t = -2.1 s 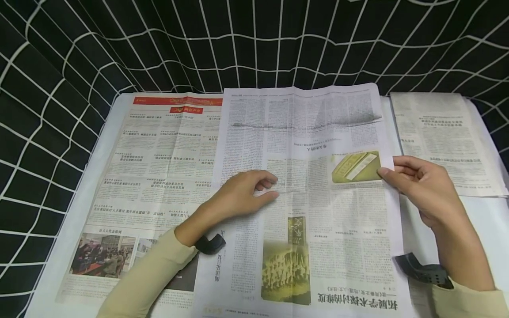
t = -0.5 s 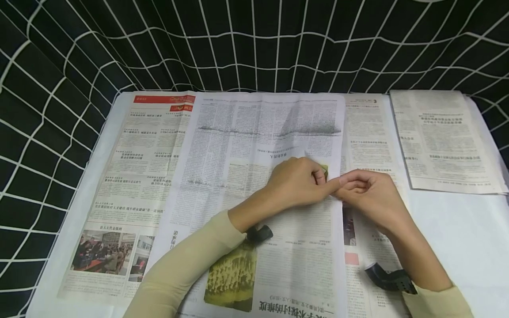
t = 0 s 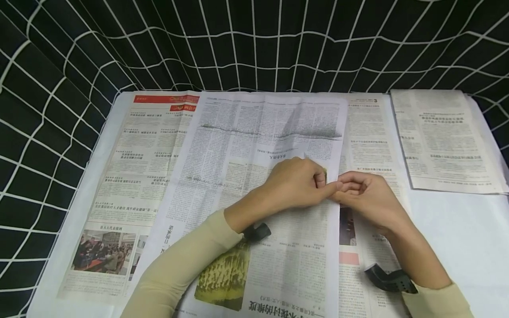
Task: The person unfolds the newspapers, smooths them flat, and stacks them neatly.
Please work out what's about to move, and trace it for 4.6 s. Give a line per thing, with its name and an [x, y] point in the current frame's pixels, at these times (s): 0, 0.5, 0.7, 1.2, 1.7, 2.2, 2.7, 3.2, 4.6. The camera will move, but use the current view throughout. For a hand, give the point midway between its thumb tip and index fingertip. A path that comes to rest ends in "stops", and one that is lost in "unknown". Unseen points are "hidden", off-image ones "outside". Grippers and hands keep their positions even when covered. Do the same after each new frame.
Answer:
black-and-white newspaper with pottery pictures: [253, 190] [251, 188] [251, 184] [285, 197] [290, 194] [287, 195] [278, 194] [272, 194] [252, 192]
left hand: [332, 188] [322, 187] [317, 179] [252, 151] [216, 163] [197, 159] [175, 161] [154, 158] [124, 161]
right hand: [334, 186] [335, 189] [337, 186] [364, 179] [380, 181] [391, 182] [404, 178] [419, 180] [412, 180]

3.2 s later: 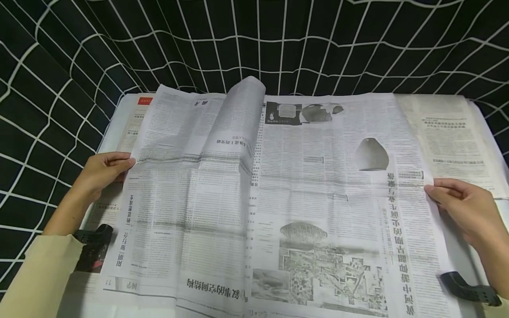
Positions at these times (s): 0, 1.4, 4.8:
black-and-white newspaper with pottery pictures: [274, 196] [253, 192] [247, 197]
left hand: [157, 159] [127, 162] [207, 165]

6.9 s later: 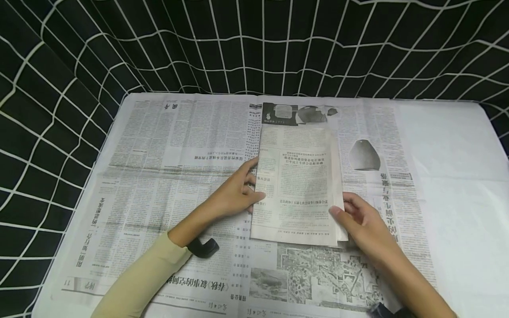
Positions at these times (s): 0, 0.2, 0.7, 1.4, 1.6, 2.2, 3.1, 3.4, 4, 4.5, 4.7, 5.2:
beige newspaper with red print: [297, 184] [297, 185] [297, 184] [295, 181] [292, 177] [290, 178] [285, 188] [281, 193] [301, 219] [319, 239] [324, 245] [326, 246]
left hand: [272, 174] [271, 174] [270, 172] [294, 187] [308, 190] [303, 198] [257, 186] [234, 189] [229, 214] [242, 237] [246, 241] [248, 241]
right hand: [334, 197] [334, 193] [334, 189] [328, 193] [322, 192] [313, 194] [336, 195] [349, 195] [380, 218] [404, 245] [410, 258] [414, 262]

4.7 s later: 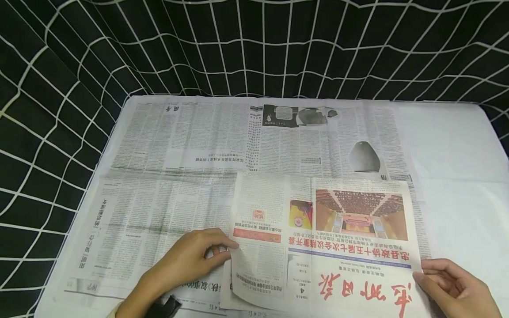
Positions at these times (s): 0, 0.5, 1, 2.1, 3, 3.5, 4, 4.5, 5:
beige newspaper with red print: [324, 246] [326, 247] [320, 247] [329, 230] [322, 193] [320, 194] [326, 198] stops
left hand: [247, 242] [248, 243] [243, 224] [232, 175] [256, 161] [260, 159] [267, 165] [266, 175] [265, 176]
right hand: [410, 259] [414, 263] [413, 245] [421, 201] [403, 174] [402, 176] [402, 174] stops

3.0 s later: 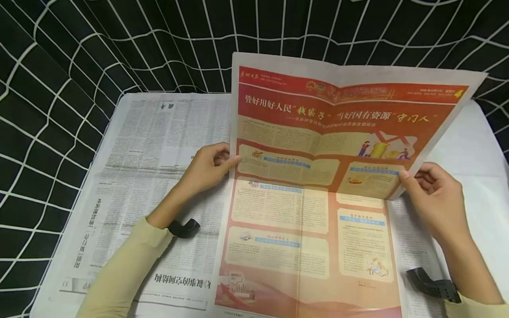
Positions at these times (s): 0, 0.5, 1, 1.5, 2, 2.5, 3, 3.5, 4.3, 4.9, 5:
beige newspaper with red print: [318, 190] [316, 192] [322, 195] [323, 195] [321, 196] [309, 195] [307, 208] [293, 204] [292, 199] [282, 196] [283, 196]
left hand: [252, 158] [256, 156] [263, 163] [261, 173] [261, 173] [254, 173] [285, 174] [297, 180] [250, 167] [195, 165] [189, 165]
right hand: [399, 170] [398, 172] [398, 170] [397, 171] [396, 167] [363, 170] [303, 169] [296, 171] [346, 166] [381, 166] [388, 165]

